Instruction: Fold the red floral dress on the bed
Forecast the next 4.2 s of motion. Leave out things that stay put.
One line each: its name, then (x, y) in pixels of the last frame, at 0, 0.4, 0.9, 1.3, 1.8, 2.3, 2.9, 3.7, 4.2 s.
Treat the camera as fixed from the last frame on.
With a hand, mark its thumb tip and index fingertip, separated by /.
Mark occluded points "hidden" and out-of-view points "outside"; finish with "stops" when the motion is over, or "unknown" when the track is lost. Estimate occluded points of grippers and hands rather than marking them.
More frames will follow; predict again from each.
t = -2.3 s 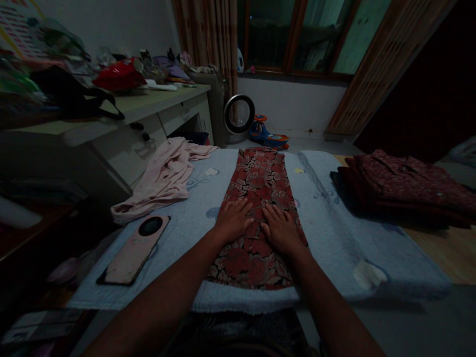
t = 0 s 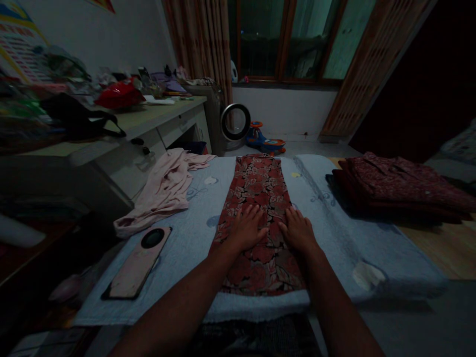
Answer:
right hand: (281, 222)/(285, 209) (264, 210)/(255, 200) (263, 206)/(266, 194) (265, 207)/(256, 199) (260, 210)/(261, 196) (265, 203)/(270, 192) (263, 208)/(256, 200) (266, 202)/(268, 191) (263, 207)/(256, 200)

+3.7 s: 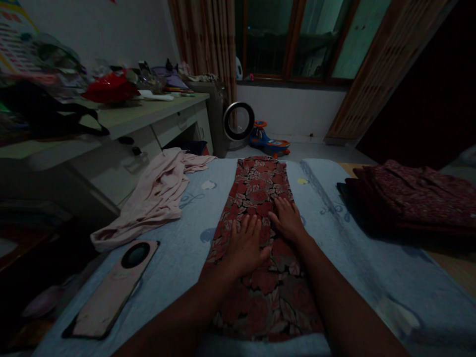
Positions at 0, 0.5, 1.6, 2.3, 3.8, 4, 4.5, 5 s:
right hand: (269, 213)/(272, 199) (266, 219)/(259, 210) (266, 219)/(259, 209) (263, 217)/(259, 204) (267, 214)/(262, 202) (267, 210)/(264, 204) (265, 215)/(261, 208) (267, 216)/(259, 209)

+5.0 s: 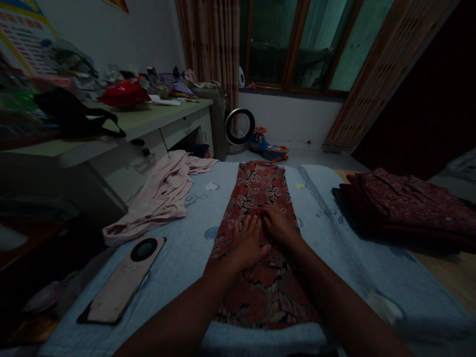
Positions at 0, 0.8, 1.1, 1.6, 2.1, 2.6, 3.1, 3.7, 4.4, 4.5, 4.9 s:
left hand: (270, 246)/(262, 221) (268, 246)/(262, 221) (268, 246)/(262, 221) (257, 218)/(260, 213) (255, 209)/(257, 205) (255, 209)/(254, 199) (249, 204)/(250, 195) (237, 198)/(243, 193) (252, 205)/(254, 200) (252, 205)/(252, 199) (245, 203)/(248, 195)

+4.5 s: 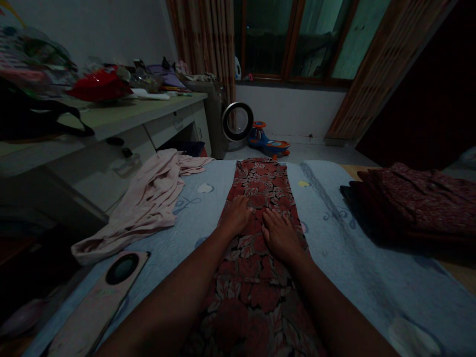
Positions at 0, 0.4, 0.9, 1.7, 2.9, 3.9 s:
left hand: (250, 209)/(251, 201) (243, 206)/(245, 197) (253, 212)/(259, 210) (234, 208)/(244, 200) (236, 197)/(237, 195) (242, 205)/(242, 201)

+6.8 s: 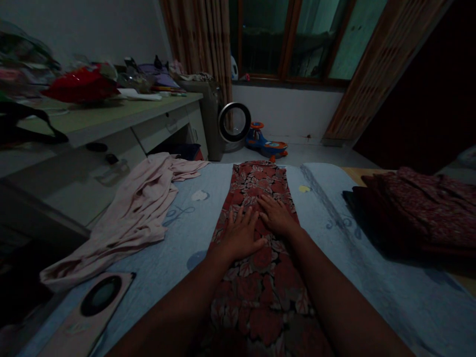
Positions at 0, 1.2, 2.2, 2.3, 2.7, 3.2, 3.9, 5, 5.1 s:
left hand: (267, 241)/(260, 213) (267, 241)/(264, 216) (267, 242)/(269, 223) stops
right hand: (260, 214)/(256, 200) (275, 201)/(274, 200) (274, 198)/(268, 201) (275, 196)/(270, 199) (280, 192)/(276, 194) (276, 197)/(267, 203) (283, 193)/(270, 202) (286, 190)/(280, 194) (286, 191)/(280, 192)

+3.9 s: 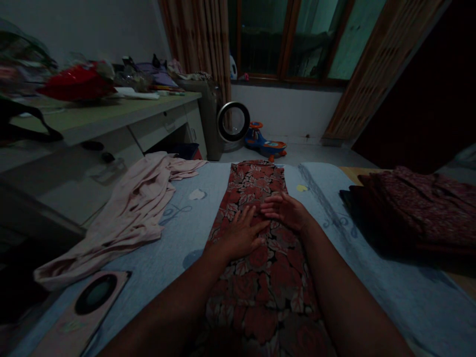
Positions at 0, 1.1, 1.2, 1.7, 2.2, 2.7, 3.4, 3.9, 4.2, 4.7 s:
left hand: (262, 241)/(269, 223) (263, 241)/(269, 224) (262, 241)/(268, 223) (263, 241)/(262, 217) (263, 240)/(261, 215) (260, 226)/(261, 211) (250, 193)/(251, 192) (245, 189)/(249, 188) (248, 193)/(252, 193) (252, 195)/(254, 190)
right hand: (280, 191)/(267, 201) (283, 189)/(277, 193) (283, 190)/(277, 191) (262, 212)/(258, 200) (262, 208)/(262, 196) (262, 212)/(258, 206) (262, 213)/(258, 207) (262, 213)/(258, 205) (261, 211)/(253, 206) (260, 212)/(252, 207)

